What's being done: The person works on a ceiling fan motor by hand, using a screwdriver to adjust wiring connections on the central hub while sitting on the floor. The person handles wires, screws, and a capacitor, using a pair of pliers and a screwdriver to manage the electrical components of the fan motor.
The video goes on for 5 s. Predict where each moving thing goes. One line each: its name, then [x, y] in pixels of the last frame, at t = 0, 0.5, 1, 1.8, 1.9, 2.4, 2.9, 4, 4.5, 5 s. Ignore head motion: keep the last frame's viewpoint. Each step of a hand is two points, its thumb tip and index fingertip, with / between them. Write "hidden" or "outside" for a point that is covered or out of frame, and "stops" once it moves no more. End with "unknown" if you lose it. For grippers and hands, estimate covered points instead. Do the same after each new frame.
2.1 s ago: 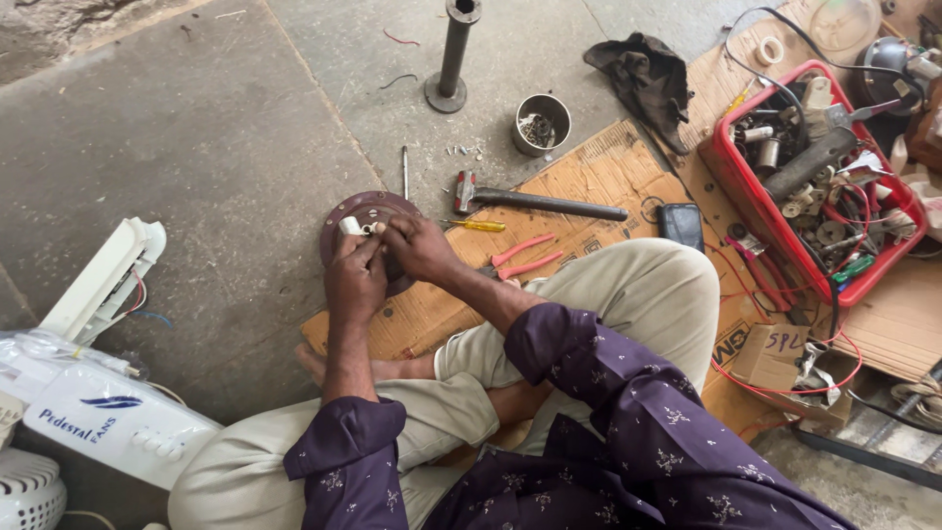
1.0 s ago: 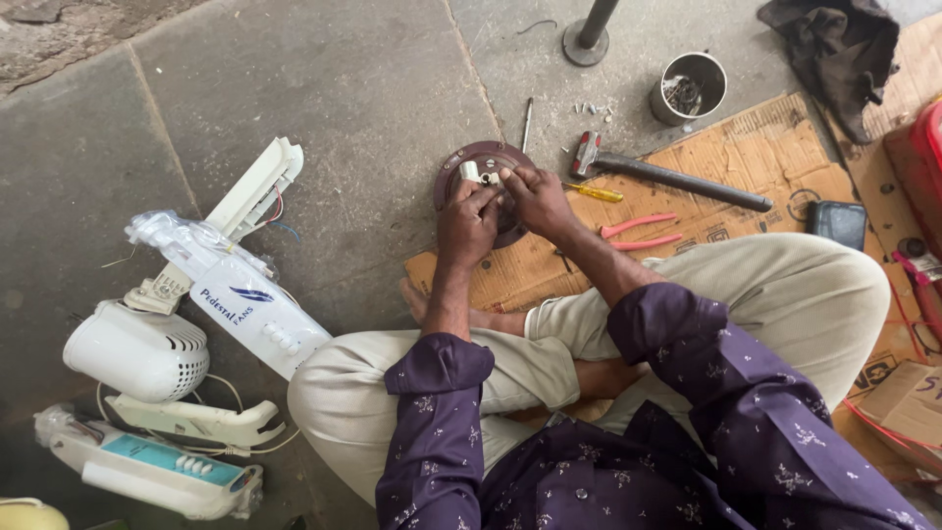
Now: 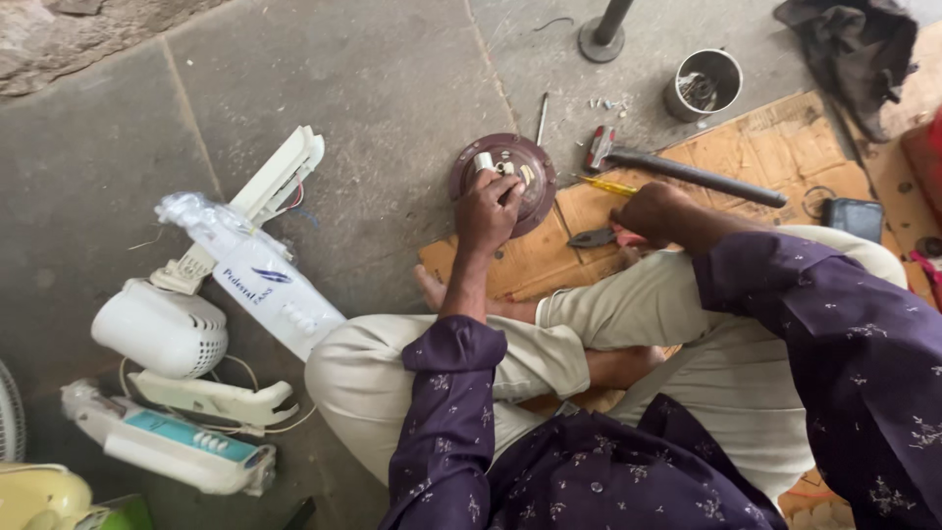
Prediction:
red-handled pliers: [615, 236] [587, 211] [553, 216] [551, 213] [551, 214] [549, 215] [557, 214] [660, 232] stops
left hand: [518, 192]/[515, 186] [516, 193]/[514, 189] [517, 195]/[515, 190] [518, 198]/[517, 194] [518, 198]/[517, 193] [518, 199]/[518, 195] [514, 199]/[514, 194] [508, 196]/[503, 190] [501, 197]/[499, 189] [501, 202]/[499, 199]
right hand: [642, 251]/[623, 228] [612, 239]/[620, 232] [580, 262]/[561, 244] [561, 246]/[572, 248] [560, 247]/[570, 251] [559, 251]/[570, 255] [563, 249]/[574, 247] [604, 188]/[601, 179] [528, 221]/[511, 201] [527, 231]/[509, 204]

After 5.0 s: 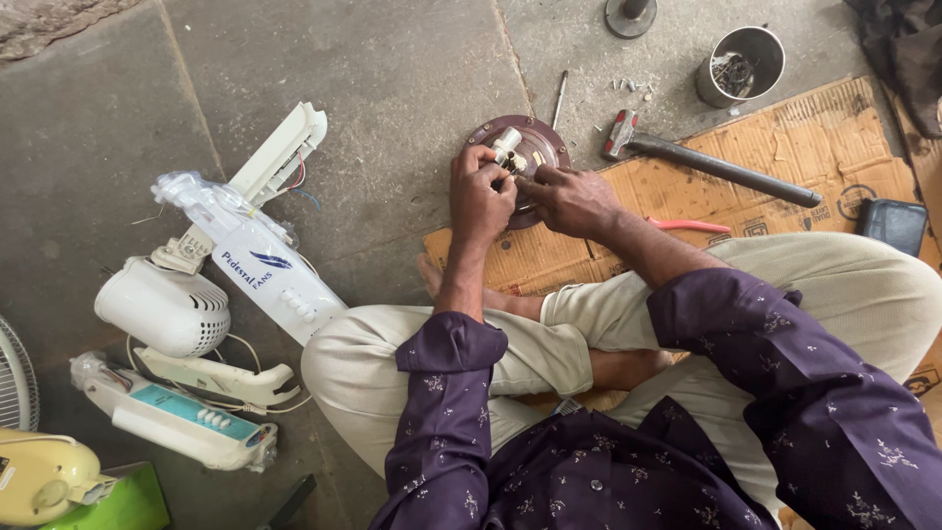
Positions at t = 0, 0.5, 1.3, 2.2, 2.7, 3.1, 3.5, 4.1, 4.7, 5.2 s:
right hand: [536, 211]/[517, 182] [541, 196]/[528, 183] [543, 188]/[523, 160] [552, 189]/[543, 163] [561, 192]/[549, 171] [560, 194]/[546, 174] [559, 195]/[543, 175] [558, 194]/[543, 174] [545, 179]/[552, 172] [539, 187]/[558, 173]

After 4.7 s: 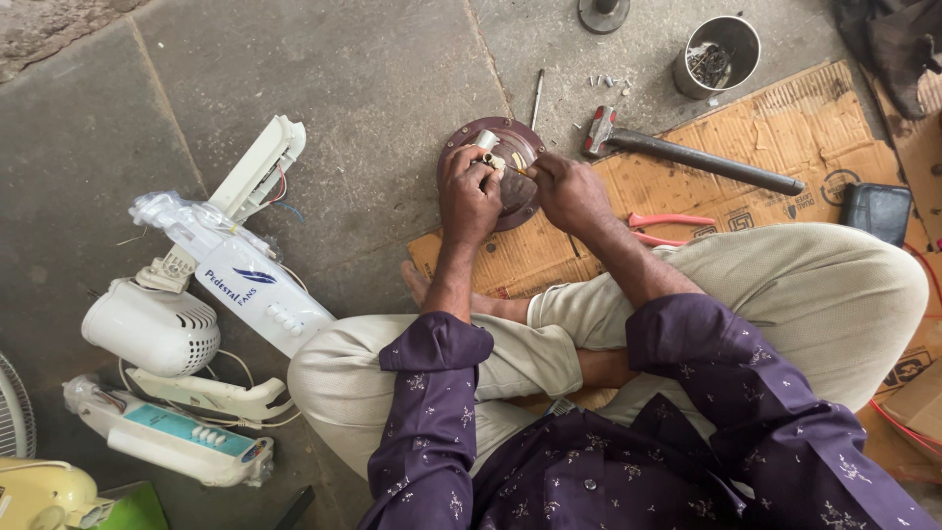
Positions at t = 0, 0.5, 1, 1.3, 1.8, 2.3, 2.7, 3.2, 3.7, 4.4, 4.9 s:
right hand: [529, 176]/[536, 168] [523, 184]/[542, 169] [531, 177]/[542, 172] [523, 182]/[540, 173] [531, 190]/[534, 184] stops

